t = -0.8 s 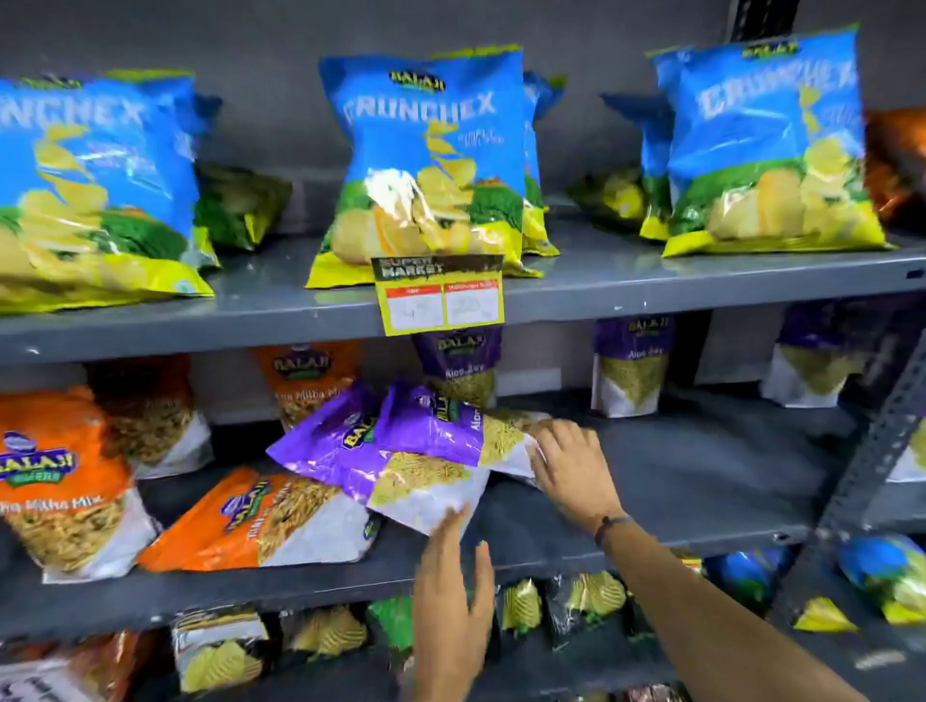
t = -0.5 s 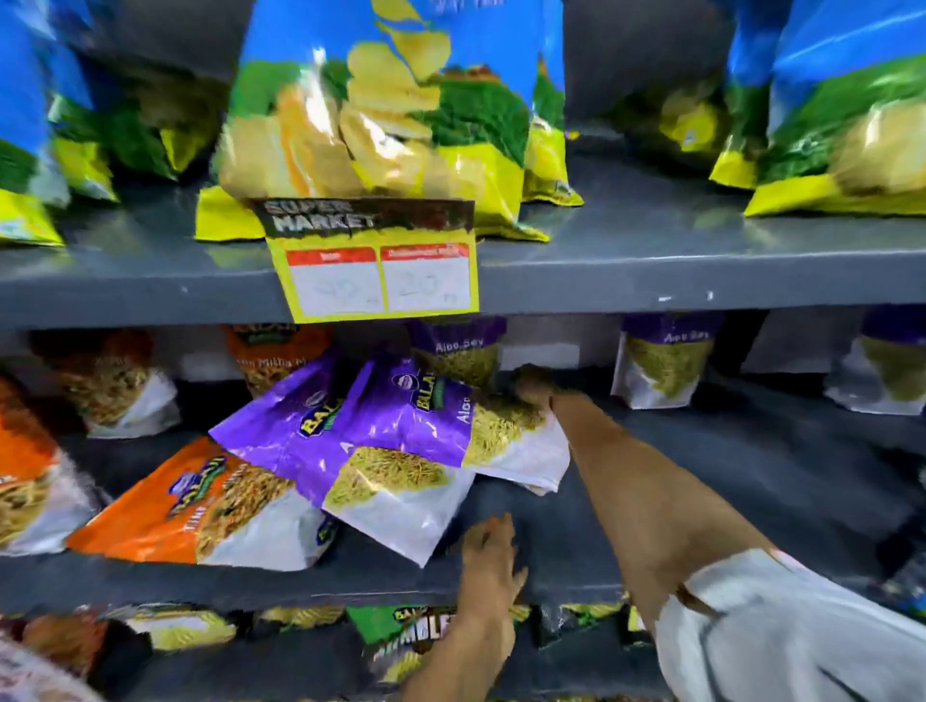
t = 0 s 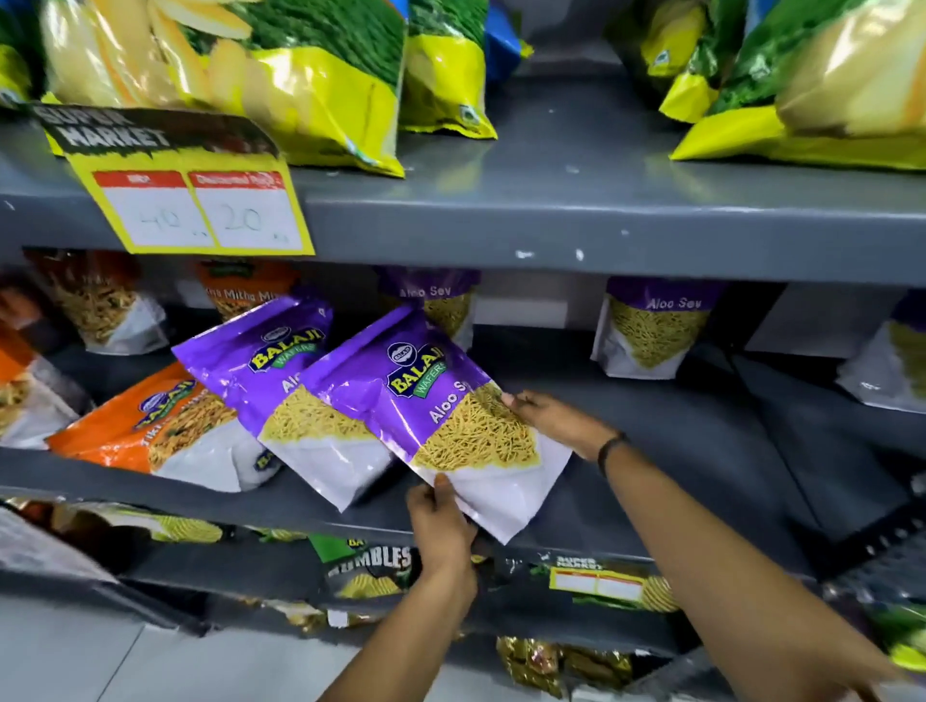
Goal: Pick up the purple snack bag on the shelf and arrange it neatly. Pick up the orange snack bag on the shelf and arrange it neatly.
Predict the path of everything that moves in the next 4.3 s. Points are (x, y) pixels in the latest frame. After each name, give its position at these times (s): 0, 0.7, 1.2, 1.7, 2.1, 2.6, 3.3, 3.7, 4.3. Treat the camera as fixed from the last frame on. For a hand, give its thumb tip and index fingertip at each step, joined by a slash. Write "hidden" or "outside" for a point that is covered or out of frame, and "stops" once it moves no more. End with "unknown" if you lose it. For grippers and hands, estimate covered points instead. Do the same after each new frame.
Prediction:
purple Balaji Aloo Sev snack bag: (441, 417) (661, 516) (705, 381) (713, 388) stops
purple Balaji Aloo Sev snack bag: (289, 398) (289, 398) (289, 398) (289, 398) (316, 398) (338, 460) (415, 352) stops
orange Balaji Tikha Mitha Mix snack bag: (166, 431) (166, 431) (166, 431) (166, 431) (166, 431) (166, 431) (166, 431) (166, 431) (188, 436)
left hand: (441, 475)/(448, 480) (541, 543)/(555, 565) (611, 417)/(624, 425) (317, 476)/(311, 471) (337, 461)/(327, 441) (273, 588)/(309, 514) (374, 440)/(371, 393) (164, 489)/(166, 489) (160, 480)/(174, 476)
right hand: (499, 398)/(502, 422) (682, 624)/(677, 570) (723, 452)/(733, 417) (500, 408)/(502, 393) (373, 427)/(368, 425) (322, 586)/(368, 534) (396, 447)/(454, 395) (237, 396)/(253, 389) (200, 418)/(266, 406)

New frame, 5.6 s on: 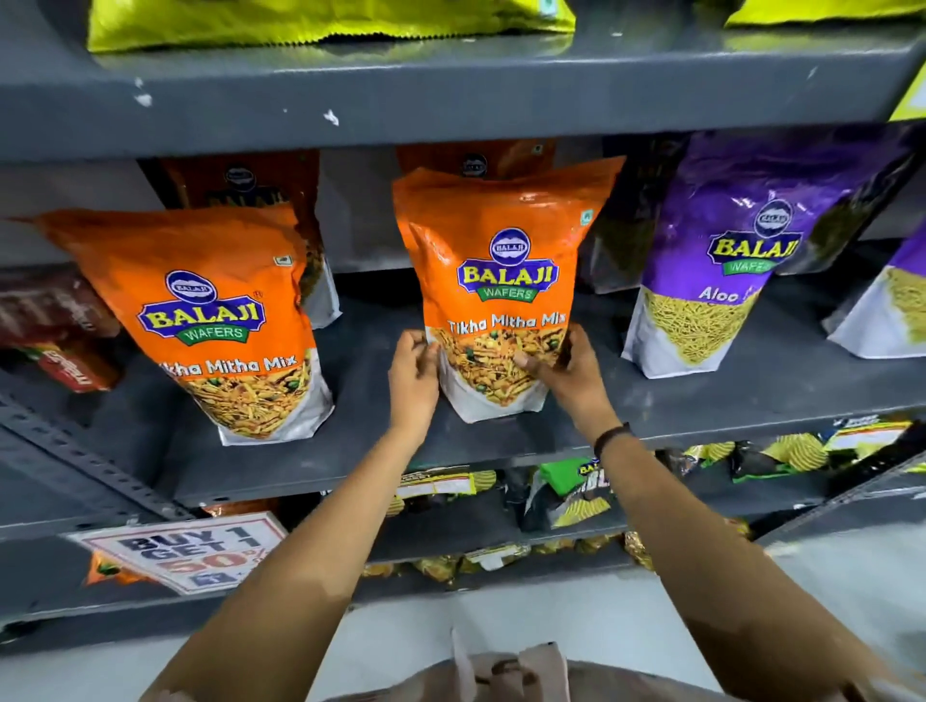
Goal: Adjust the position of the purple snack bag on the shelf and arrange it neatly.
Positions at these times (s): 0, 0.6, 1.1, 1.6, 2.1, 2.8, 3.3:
purple Balaji Aloo Sev snack bag: (894, 301) (894, 301) (894, 301) (894, 301) (894, 301) (894, 301) outside
purple Balaji Aloo Sev snack bag: (728, 261) (728, 261) (728, 261) (728, 261) (714, 260) (709, 280) (709, 280)
left hand: (436, 344)/(438, 344) (403, 383)/(406, 367) (173, 407)/(186, 389) (407, 447)/(401, 426) (630, 310)/(629, 306) (883, 341)/(870, 332) (873, 323)/(851, 319)
right hand: (507, 361)/(541, 330) (534, 387)/(555, 367) (327, 401)/(334, 380) (549, 392)/(527, 416) (745, 319)/(716, 311) outside outside/(917, 306)

